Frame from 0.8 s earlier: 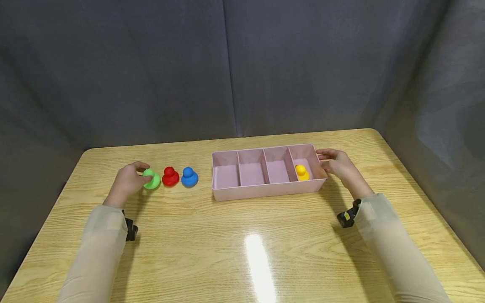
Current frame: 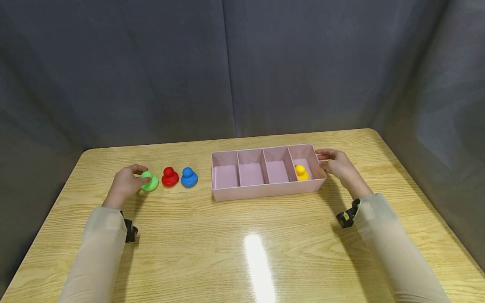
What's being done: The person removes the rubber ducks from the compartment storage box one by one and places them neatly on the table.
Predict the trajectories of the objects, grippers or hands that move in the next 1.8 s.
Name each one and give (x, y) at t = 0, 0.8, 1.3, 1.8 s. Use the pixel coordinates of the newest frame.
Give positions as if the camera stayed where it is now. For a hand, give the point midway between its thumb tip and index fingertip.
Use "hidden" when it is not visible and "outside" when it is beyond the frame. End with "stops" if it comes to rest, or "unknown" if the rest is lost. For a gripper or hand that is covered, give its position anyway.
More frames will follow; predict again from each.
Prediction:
left hand: (156, 173) (155, 173) (154, 164) (163, 154)

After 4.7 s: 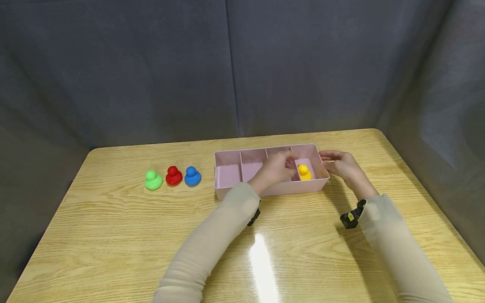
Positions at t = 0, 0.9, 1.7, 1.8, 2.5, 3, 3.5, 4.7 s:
yellow rubber duck: (305, 173) (305, 173) (305, 173) (305, 173) (305, 173) (305, 173) (308, 174) (314, 168)
left hand: (294, 164) (304, 163) (306, 164) (306, 164) (304, 167) (304, 170) (306, 171) (312, 163)

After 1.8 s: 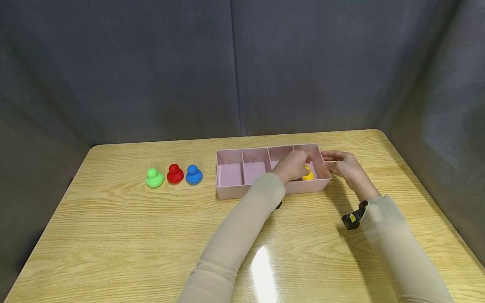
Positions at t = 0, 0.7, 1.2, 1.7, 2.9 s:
yellow rubber duck: (308, 174) (308, 174) (308, 174) (310, 174) (316, 168)

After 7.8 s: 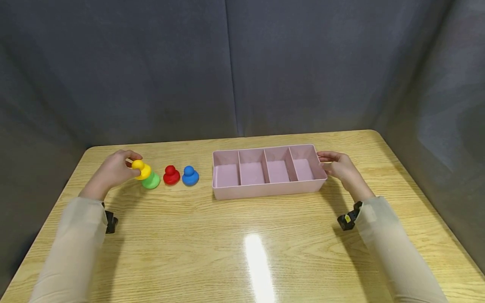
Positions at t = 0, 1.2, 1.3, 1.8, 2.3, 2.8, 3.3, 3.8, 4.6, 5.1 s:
yellow rubber duck: (142, 170) (127, 183) (127, 184) (130, 183) (131, 181) stops
left hand: (148, 165) (135, 178) (135, 177) (137, 176) (139, 174) (139, 173) (139, 173) (139, 173) (136, 172) (138, 167)

